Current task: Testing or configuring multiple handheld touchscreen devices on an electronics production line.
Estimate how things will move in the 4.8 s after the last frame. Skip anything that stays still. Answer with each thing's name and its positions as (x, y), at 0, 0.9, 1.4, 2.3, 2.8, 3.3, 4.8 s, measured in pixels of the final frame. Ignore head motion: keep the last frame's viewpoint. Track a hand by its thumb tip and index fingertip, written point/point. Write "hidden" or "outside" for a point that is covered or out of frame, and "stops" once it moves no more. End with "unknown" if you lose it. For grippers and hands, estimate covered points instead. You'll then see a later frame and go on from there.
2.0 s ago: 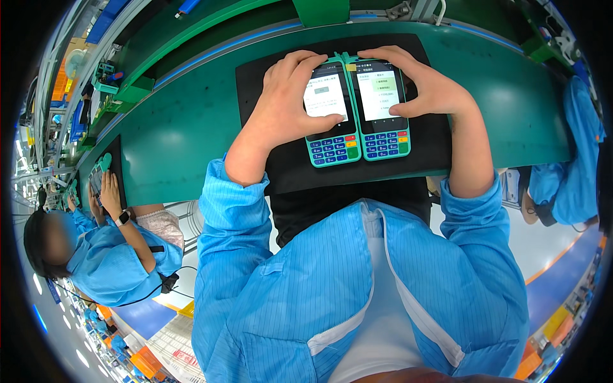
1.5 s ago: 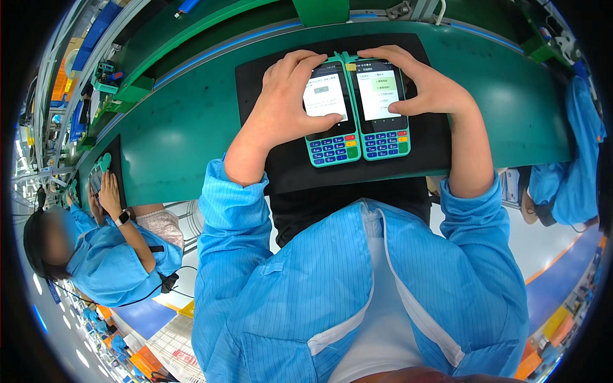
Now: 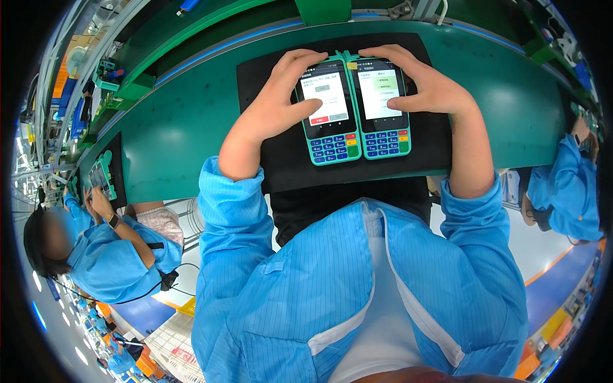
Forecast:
left hand: (319, 110)/(327, 59) (322, 85)/(324, 58) (321, 96)/(326, 59) (320, 101)/(327, 59) (322, 96)/(326, 58) (320, 97)/(323, 59) (228, 172)/(226, 155)

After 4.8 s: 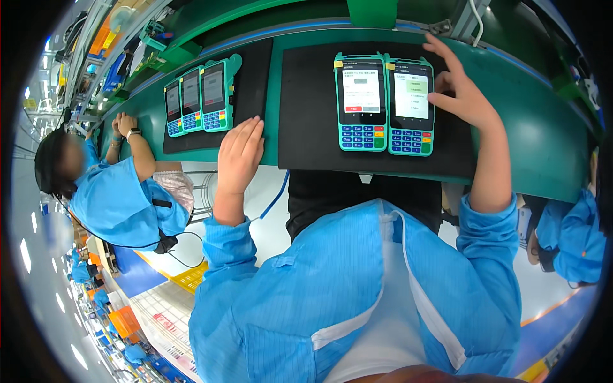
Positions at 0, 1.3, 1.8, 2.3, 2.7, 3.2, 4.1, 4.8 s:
black mat with two green payment terminals: (381, 107) (381, 107) (381, 107) (381, 107) (366, 98) (384, 102) stops
black mat with three green payment terminals: (203, 98) (203, 98) (204, 109) (203, 110) (215, 102) (207, 110) (200, 109) (200, 109)
left hand: (259, 141)/(261, 124) (228, 140)/(228, 125) (163, 126)/(162, 130) (164, 124)/(163, 125) (173, 111)/(173, 112) (187, 105)/(182, 106) (200, 104)/(185, 71) (197, 91)/(194, 74)
right hand: (431, 101)/(426, 45) (452, 66)/(449, 38) (414, 100)/(408, 58) (398, 128)/(383, 107) (385, 96)/(377, 45) (252, 72)/(267, 38) (254, 98)/(246, 53) (227, 84)/(248, 44)

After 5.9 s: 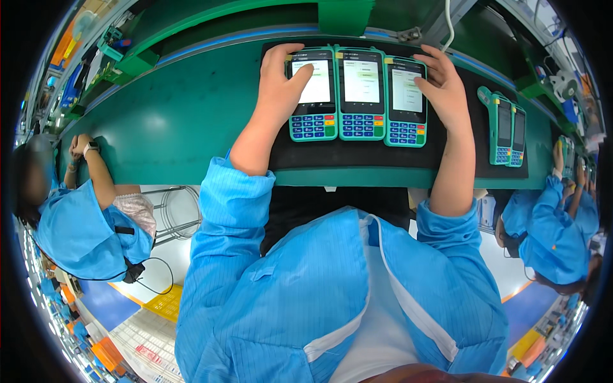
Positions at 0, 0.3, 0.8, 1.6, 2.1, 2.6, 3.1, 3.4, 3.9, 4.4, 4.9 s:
left hand: (308, 69)/(300, 49) (285, 75)/(285, 50) (270, 63)/(266, 40) (285, 71)/(272, 43) (296, 70)/(275, 42) (298, 71)/(277, 42) stops
right hand: (418, 78)/(422, 48) (412, 73)/(413, 52) (413, 55)/(408, 47) (411, 65)/(410, 53) (413, 64)/(412, 52) (414, 63)/(413, 52) (410, 63)/(407, 52) (412, 63)/(407, 53) (413, 62)/(408, 54) (382, 86)/(397, 42) (374, 91)/(393, 47)

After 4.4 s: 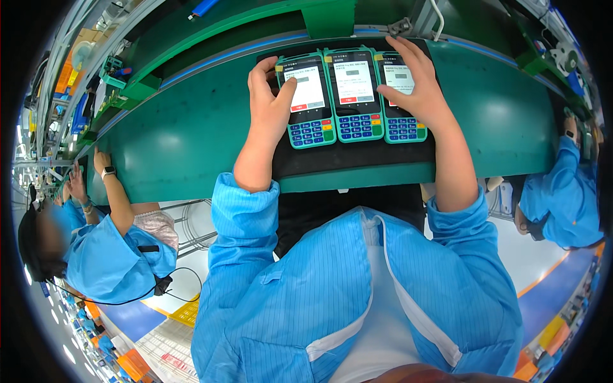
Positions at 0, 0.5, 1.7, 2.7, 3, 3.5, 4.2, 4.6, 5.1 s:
left hand: (294, 81)/(276, 60) (294, 83)/(277, 60) (308, 102)/(284, 56) (299, 107)/(278, 64) (294, 103)/(277, 61) (315, 95)/(293, 53) (289, 95)/(287, 56) stops
right hand: (383, 89)/(391, 42) (376, 95)/(388, 47) (410, 97)/(392, 46) (371, 98)/(383, 48) (371, 94)/(387, 50) (384, 107)/(366, 95) (387, 97)/(374, 82) (382, 98)/(372, 78) (379, 97)/(371, 74)

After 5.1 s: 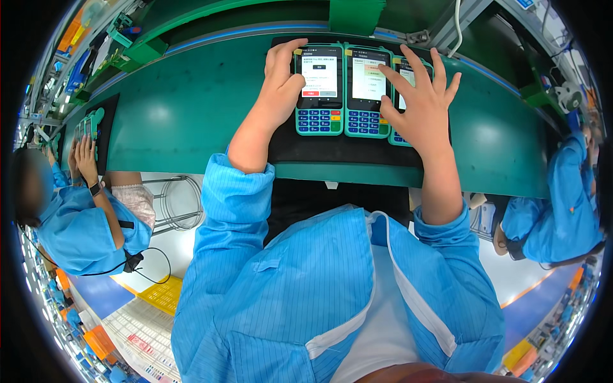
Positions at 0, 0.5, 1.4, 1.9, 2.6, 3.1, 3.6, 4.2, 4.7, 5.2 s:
left hand: (299, 79)/(306, 42) (304, 78)/(307, 42) (309, 65)/(302, 43) (307, 65)/(303, 44) (305, 67)/(301, 44) (310, 67)/(300, 43) (306, 64)/(300, 43) (305, 66)/(300, 43) (306, 67)/(301, 43) (312, 67)/(300, 44)
right hand: (389, 98)/(386, 73) (429, 75)/(439, 54) (420, 76)/(427, 59) (420, 77)/(422, 59) (417, 76)/(419, 60) unknown

